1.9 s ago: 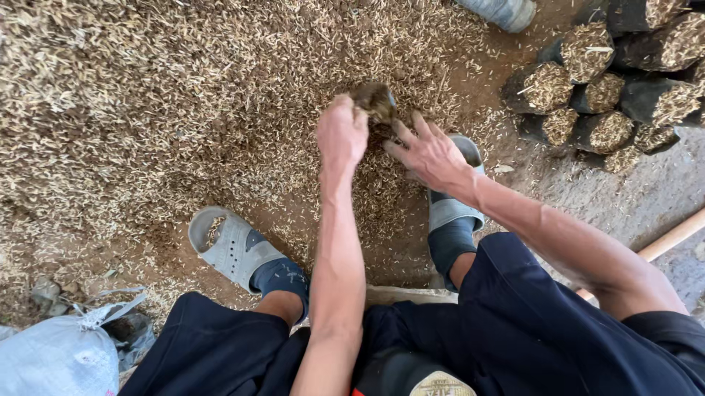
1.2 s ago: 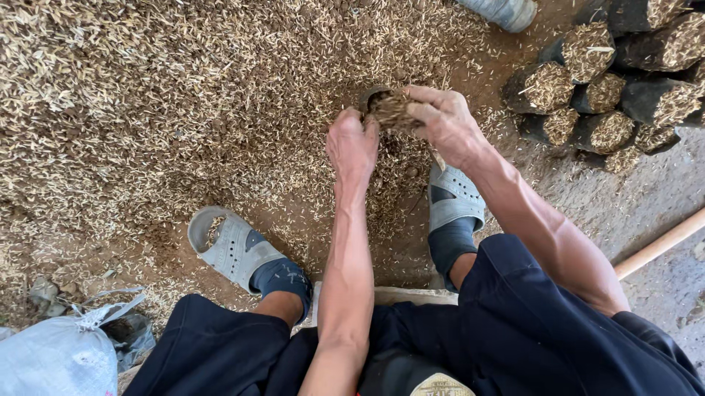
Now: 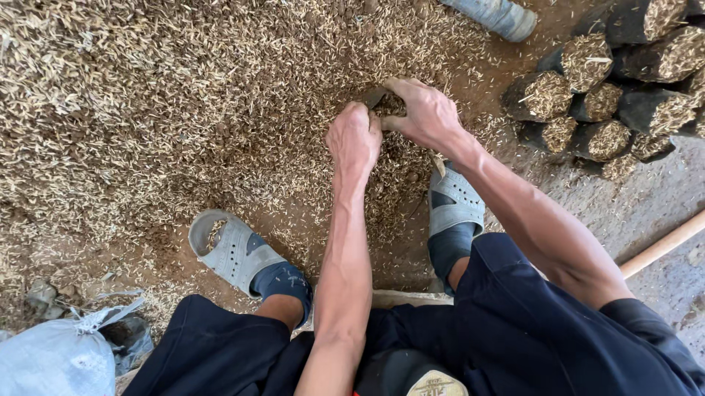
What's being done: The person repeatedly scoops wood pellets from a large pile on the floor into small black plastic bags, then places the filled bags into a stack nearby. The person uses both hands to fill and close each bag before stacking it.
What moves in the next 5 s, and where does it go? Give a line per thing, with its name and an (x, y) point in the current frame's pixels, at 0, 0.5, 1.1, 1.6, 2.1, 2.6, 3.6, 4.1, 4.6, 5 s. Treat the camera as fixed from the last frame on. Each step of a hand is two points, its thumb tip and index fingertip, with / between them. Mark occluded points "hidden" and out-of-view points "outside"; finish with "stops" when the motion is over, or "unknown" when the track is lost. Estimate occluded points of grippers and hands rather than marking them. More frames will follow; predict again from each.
small black plastic bag: (386, 105) (382, 99) (377, 105) (380, 109) (381, 106) (306, 113) (362, 107) (386, 103) (384, 109) (372, 103)
left hand: (367, 118)/(368, 121) (364, 109)/(362, 116) (371, 121)/(360, 133) (373, 124)/(370, 138) (363, 119)/(366, 109) (289, 129)/(292, 121) (351, 117)/(348, 119) (367, 109)/(373, 107) (363, 123)/(361, 127) (359, 115)/(360, 119)
right hand: (386, 122)/(390, 83) (388, 107)/(395, 98) (398, 181)/(384, 143) (404, 161)/(396, 149) (398, 104)/(400, 78) (352, 90)/(353, 58) (417, 112)/(405, 96) (390, 112)/(387, 94) (389, 128)/(390, 79) (381, 115)/(379, 79)

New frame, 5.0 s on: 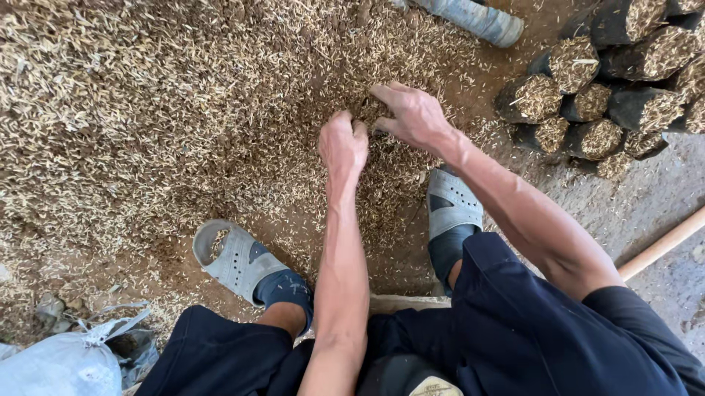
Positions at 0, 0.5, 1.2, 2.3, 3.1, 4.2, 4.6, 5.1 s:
small black plastic bag: (369, 111) (371, 112) (381, 118) (377, 105) (393, 102) (386, 116) (391, 119) (394, 109)
left hand: (356, 123)/(358, 127) (349, 107)/(343, 94) (358, 125)/(346, 112) (351, 107)/(354, 97) (371, 118)/(364, 106) (372, 118)/(363, 106) (376, 122)/(366, 108) (381, 118)/(380, 102)
right hand: (378, 122)/(375, 88) (382, 167)/(371, 149) (410, 139)/(399, 115) (370, 108)/(366, 93) (401, 116)/(406, 95) (408, 165)/(392, 152) (426, 122)/(419, 103) (393, 115)/(399, 83)

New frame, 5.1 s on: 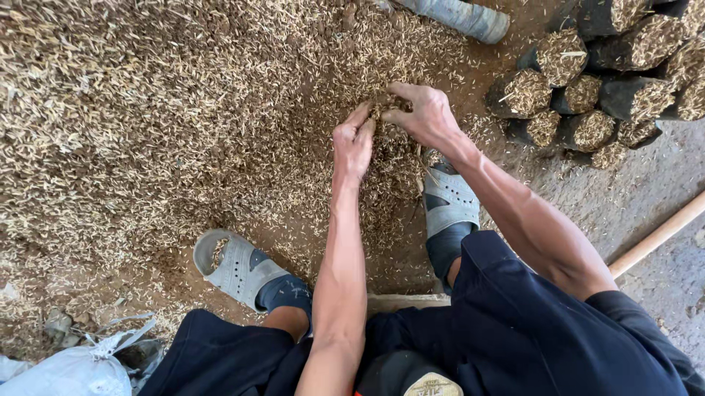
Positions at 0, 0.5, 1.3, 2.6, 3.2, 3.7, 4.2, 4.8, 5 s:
small black plastic bag: (386, 110) (385, 103) (362, 133) (633, 141) (646, 129) (646, 129) hidden hidden hidden
small black plastic bag: outside outside outside outside outside outside outside outside (381, 89)
left hand: (374, 120)/(372, 103) (372, 114)/(371, 103) (302, 120)/(333, 110) (334, 111)/(332, 103) (331, 116)/(331, 110) (355, 132)/(348, 117) (333, 126)/(320, 111) (304, 122)/(303, 110) (376, 114)/(338, 102)
right hand: (385, 116)/(390, 83) (390, 109)/(397, 86) (358, 162)/(362, 106) (588, 151)/(650, 130) (629, 131)/(660, 132) outside outside outside (393, 77)/(404, 73)

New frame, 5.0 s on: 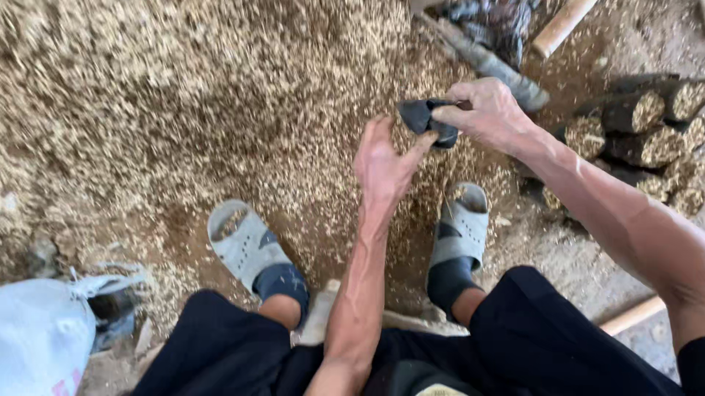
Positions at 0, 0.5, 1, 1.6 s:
small black plastic bag: (430, 120) (398, 142) (225, 203) (368, 156)
left hand: (419, 140)/(386, 121) (372, 145)/(363, 122) (203, 214)/(194, 196) (365, 167)/(351, 149)
right hand: (444, 114)/(452, 113) (412, 130)/(422, 128) (274, 200)/(251, 196) (410, 151)/(397, 129)

